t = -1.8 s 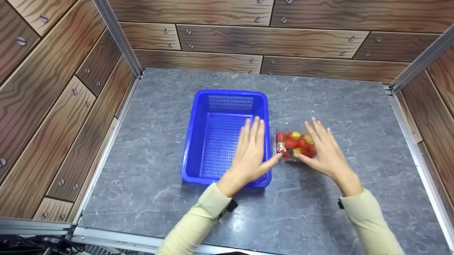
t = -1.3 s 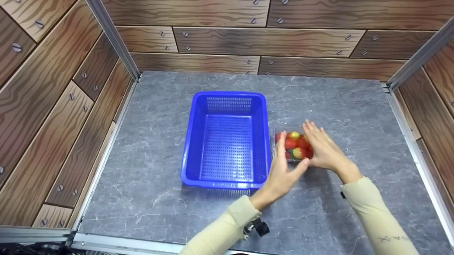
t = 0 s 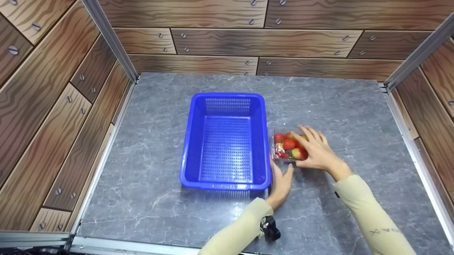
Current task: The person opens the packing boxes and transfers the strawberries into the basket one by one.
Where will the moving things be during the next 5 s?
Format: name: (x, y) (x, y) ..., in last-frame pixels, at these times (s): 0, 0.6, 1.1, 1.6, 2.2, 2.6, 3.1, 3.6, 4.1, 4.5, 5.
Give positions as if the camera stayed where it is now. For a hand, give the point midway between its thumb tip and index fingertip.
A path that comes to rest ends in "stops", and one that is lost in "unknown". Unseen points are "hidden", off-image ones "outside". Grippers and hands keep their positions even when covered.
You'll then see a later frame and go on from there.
right hand: (298, 151) (297, 151) (298, 152) (298, 151) (297, 150) (295, 150) (295, 149) (295, 149) (297, 141) (303, 128) (326, 106)

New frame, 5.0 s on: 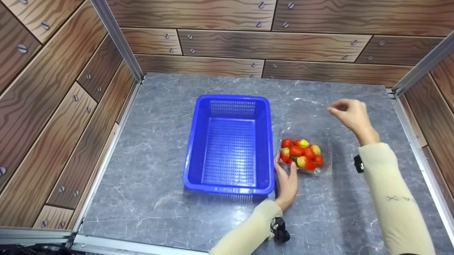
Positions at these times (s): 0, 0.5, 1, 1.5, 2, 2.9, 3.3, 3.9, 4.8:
left hand: (287, 161) (289, 163) (289, 164) (289, 166) (294, 191) (216, 155) (197, 144) stops
right hand: (332, 112) (336, 119) (327, 132) (329, 131) (333, 132) (326, 133) (318, 137) (299, 151) (295, 156)

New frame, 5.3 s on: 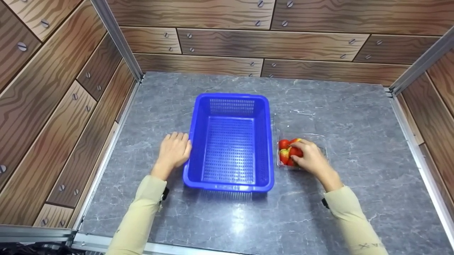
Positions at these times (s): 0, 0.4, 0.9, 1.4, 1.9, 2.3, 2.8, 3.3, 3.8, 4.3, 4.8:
small red strawberry: (295, 152) (295, 151) (295, 150) (294, 147) (288, 140) (273, 129) (253, 127) (238, 128) (226, 128) (223, 138) (223, 143)
right hand: (295, 153) (296, 154) (295, 153) (294, 148) (288, 141) (274, 132) (254, 130) (239, 130) (229, 132) (227, 141) (228, 147)

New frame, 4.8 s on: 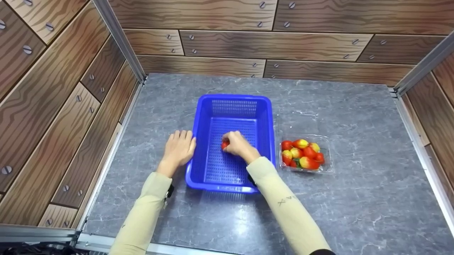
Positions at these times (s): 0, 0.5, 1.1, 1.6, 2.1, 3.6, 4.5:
right hand: (230, 148) (229, 149) (228, 143) (231, 131) (240, 119) (312, 145) (307, 164)

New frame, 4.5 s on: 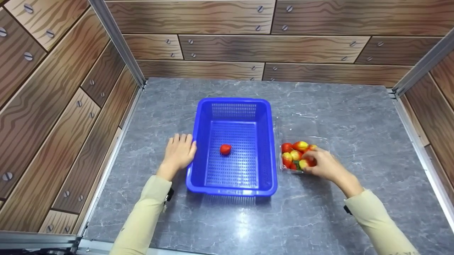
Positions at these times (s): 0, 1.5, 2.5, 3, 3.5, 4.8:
red and yellow strawberry with green leaves: (307, 164) (304, 148) (276, 132) (258, 129) (239, 130) (218, 161)
right hand: (307, 166) (304, 151) (277, 135) (260, 132) (242, 133) (224, 162)

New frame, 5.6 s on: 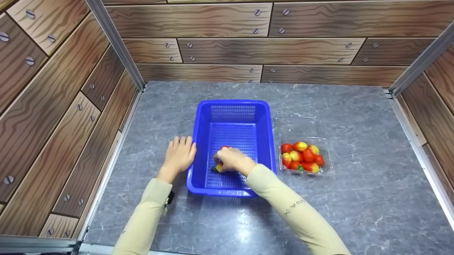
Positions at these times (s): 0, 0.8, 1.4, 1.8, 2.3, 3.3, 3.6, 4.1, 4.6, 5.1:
right hand: (226, 169) (227, 168) (226, 164) (227, 160) (239, 147) (295, 140) (306, 149) (314, 158) stops

